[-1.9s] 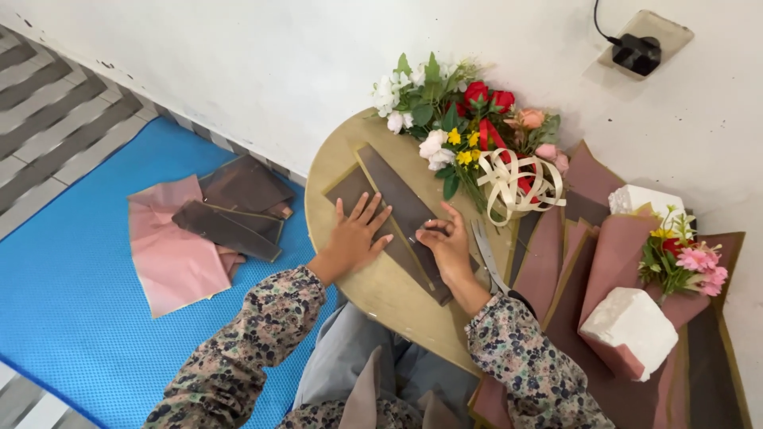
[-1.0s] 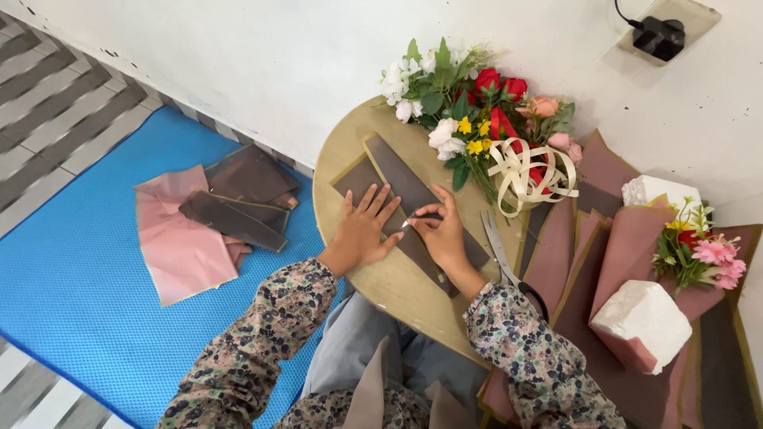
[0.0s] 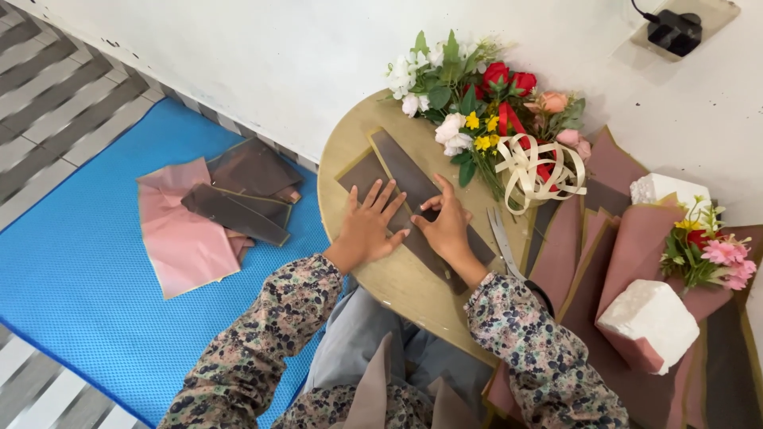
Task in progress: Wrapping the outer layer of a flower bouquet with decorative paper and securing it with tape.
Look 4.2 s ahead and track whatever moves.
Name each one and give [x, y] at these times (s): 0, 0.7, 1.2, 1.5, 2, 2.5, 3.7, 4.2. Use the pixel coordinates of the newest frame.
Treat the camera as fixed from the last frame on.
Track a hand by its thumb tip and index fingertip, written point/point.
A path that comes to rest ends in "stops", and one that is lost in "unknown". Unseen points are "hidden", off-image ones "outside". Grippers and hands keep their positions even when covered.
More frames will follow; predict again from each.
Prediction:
folded gray-brown wrapping paper with gold edge: [410, 203] [411, 206] [413, 206] [422, 202] [472, 165] outside outside outside
pink-wrapped flower bouquet on foam base: [665, 278] [665, 278] [665, 278] [665, 278] [665, 278] [665, 278] [648, 162] [631, 161]
small piece of clear tape: hidden hidden [414, 218] [422, 207] [579, 230] outside hidden hidden
left hand: [409, 234]/[405, 197] [409, 233]/[405, 196] [409, 234]/[405, 195] [401, 218]/[399, 179] [464, 196]/[454, 179] [677, 306]/[604, 261] [540, 285]/[552, 232] [540, 301]/[542, 248]
right hand: [415, 219]/[436, 175] [419, 212]/[448, 170] [425, 197]/[445, 179] [427, 200]/[437, 189] [486, 187]/[496, 161] outside [716, 282]/outside outside

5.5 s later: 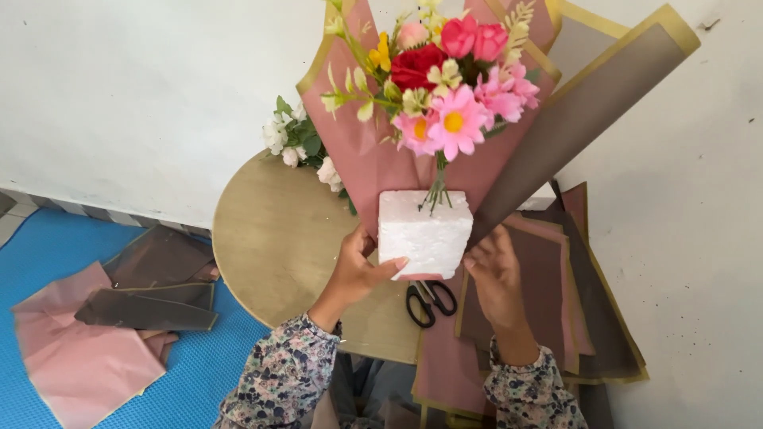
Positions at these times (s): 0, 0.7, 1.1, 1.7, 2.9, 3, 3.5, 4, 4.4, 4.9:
folded gray-brown wrapping paper with gold edge: [582, 119] [539, 87] [547, 87] [539, 83] [514, 80] [523, 86] [518, 80] [498, 82] [489, 84] [492, 85]
pink-wrapped flower bouquet on foam base: [435, 143] [413, 129] [419, 129] [417, 133] [395, 133] [403, 142] [391, 135] [376, 130] [375, 125] [369, 131]
left hand: [410, 266]/[396, 229] [395, 247]/[386, 202] [399, 248]/[385, 205] [400, 252]/[387, 215] [391, 252]/[375, 206] [392, 256]/[376, 209] [387, 254]/[372, 208] [383, 251]/[367, 204] [381, 246]/[367, 205] [374, 249]/[360, 202]
right hand: [462, 258]/[487, 209] [458, 224]/[470, 193] [460, 227]/[466, 198] [449, 235]/[455, 211] [410, 264]/[448, 206] [413, 256]/[438, 206] [438, 245]/[451, 211] [449, 240]/[451, 217] [450, 239]/[452, 220] [436, 244]/[450, 218]

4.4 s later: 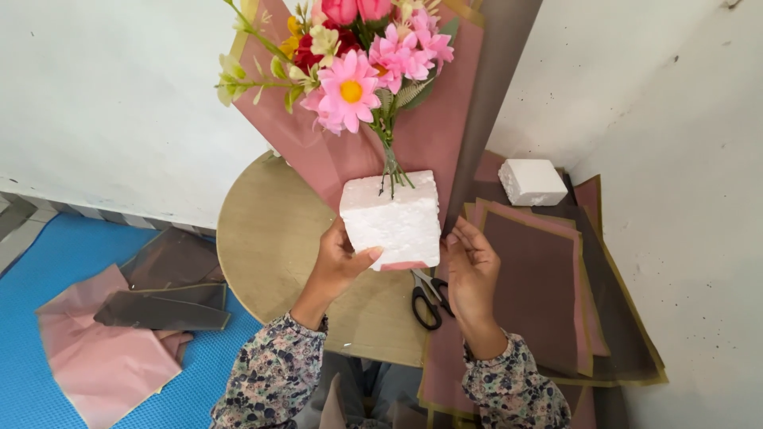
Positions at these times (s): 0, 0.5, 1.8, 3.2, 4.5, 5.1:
folded gray-brown wrapping paper with gold edge: [494, 77] [496, 79] [588, 105] [583, 131] [559, 122] [478, 142]
pink-wrapped flower bouquet on foam base: [376, 125] [370, 131] [424, 167] [423, 180] [415, 176] [400, 182]
left hand: [384, 249]/[370, 207] [378, 252]/[363, 204] [396, 276]/[386, 221] [393, 286]/[386, 233] [385, 283]/[380, 231] [385, 269]/[376, 232]
right hand: [456, 240]/[458, 220] [441, 246]/[455, 218] [447, 239]/[460, 228] [455, 244]/[481, 222] [452, 251]/[477, 218] [422, 252]/[445, 221]

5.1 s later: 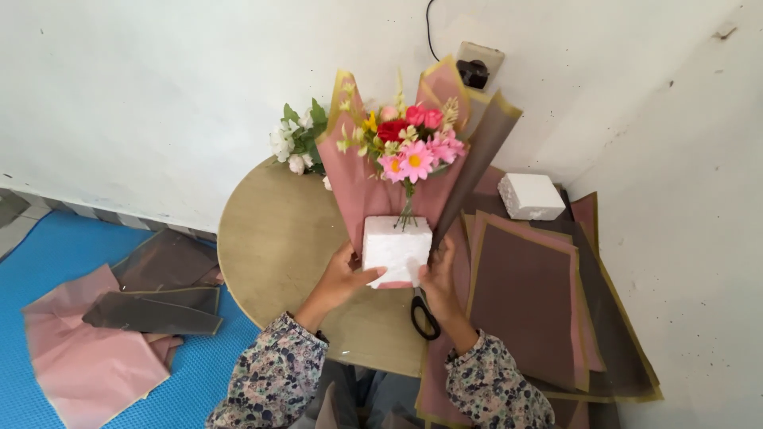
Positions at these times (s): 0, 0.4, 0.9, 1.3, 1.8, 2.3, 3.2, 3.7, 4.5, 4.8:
folded gray-brown wrapping paper with gold edge: [480, 155] [475, 158] [484, 163] [495, 163] [514, 174] [415, 215] [428, 241] [421, 233] [418, 184] [417, 187]
pink-wrapped flower bouquet on foam base: [403, 191] [401, 190] [401, 192] [404, 192] [417, 198] [422, 257] [428, 303] [427, 294] [394, 283] [391, 285]
left hand: [386, 276]/[377, 240] [389, 274]/[375, 233] [391, 279]/[376, 239] [390, 284]/[372, 237] [395, 286]/[378, 246] [343, 263]/[343, 244] [380, 279]/[382, 271] [368, 265]/[389, 271] [361, 262]/[353, 254] [351, 265]/[347, 262]
right hand: [423, 260]/[446, 231] [411, 261]/[436, 235] [437, 249]/[441, 231] [406, 268]/[442, 228] [444, 256]/[457, 223] [505, 198]/[492, 190] [400, 251]/[378, 233] [393, 239]/[382, 228] [363, 251]/[353, 248] [363, 254]/[319, 224]

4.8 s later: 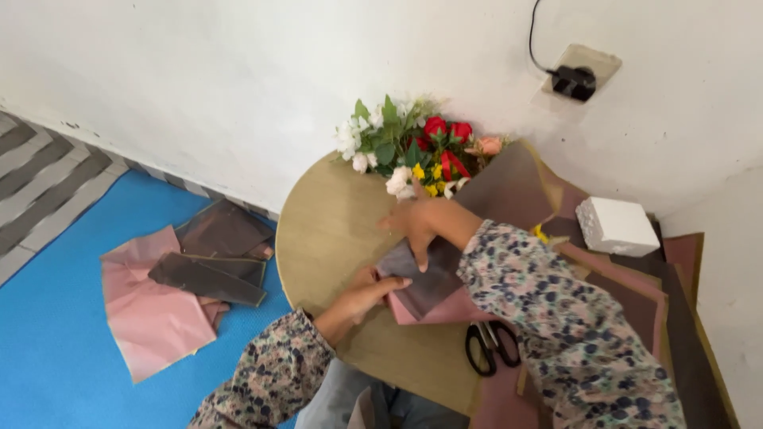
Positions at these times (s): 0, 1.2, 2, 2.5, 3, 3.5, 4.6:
folded gray-brown wrapping paper with gold edge: [495, 203] [444, 193] [442, 193] [441, 196] [441, 185] [438, 189] [445, 191]
pink-wrapped flower bouquet on foam base: [451, 305] [471, 243] [473, 248] [477, 246] stops
small piece of clear tape: hidden hidden [401, 391] [431, 286] [387, 266] [385, 278] [390, 283]
left hand: [411, 279]/[404, 271] [385, 254]/[384, 252] [386, 256]/[380, 256] [388, 254]/[381, 256] [387, 252]/[379, 256] [388, 257]/[383, 257] [392, 257]/[384, 257]
right hand: [425, 269]/[380, 226] [419, 391]/[420, 390] [406, 397]/[405, 399] [433, 288]/[434, 283] [391, 264]/[391, 261] [385, 294]/[384, 289] [380, 308]/[389, 292]

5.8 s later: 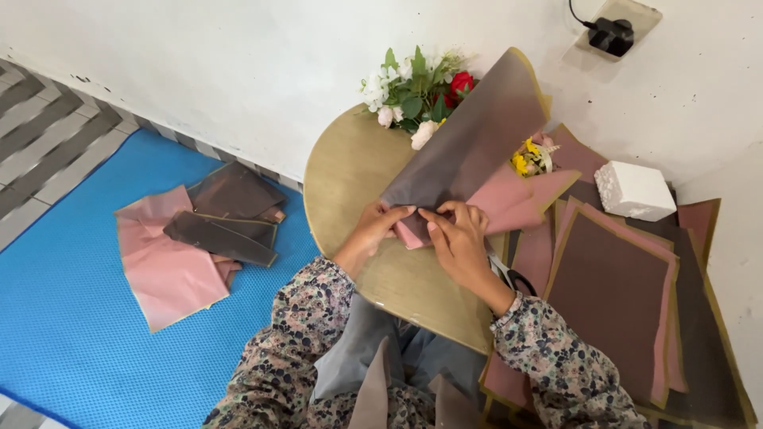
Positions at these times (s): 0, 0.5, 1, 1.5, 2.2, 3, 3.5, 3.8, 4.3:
folded gray-brown wrapping paper with gold edge: [467, 141] [468, 143] [468, 147] [470, 148] [468, 150] [442, 148] [446, 134] stops
pink-wrapped flower bouquet on foam base: [503, 197] [504, 198] [496, 200] [497, 200] [496, 203] [488, 182] [497, 173] stops
small piece of clear tape: hidden hidden hidden [416, 319] [428, 311] [468, 252] [461, 223] [471, 203] [483, 196]
left hand: [418, 206]/[408, 208] [416, 207]/[407, 210] [415, 207]/[405, 207] [417, 209]/[408, 208] [420, 208]/[407, 210] [407, 200]/[363, 169] [470, 250]/[449, 197] [471, 201]/[453, 164] [470, 195]/[444, 136]
right hand: [432, 224]/[421, 211] [437, 239]/[434, 216] [428, 311]/[416, 297] [421, 316]/[420, 317] [434, 307]/[425, 309] [473, 250]/[464, 249] [471, 222]/[458, 221] [471, 204]/[468, 197] [486, 192]/[479, 204]

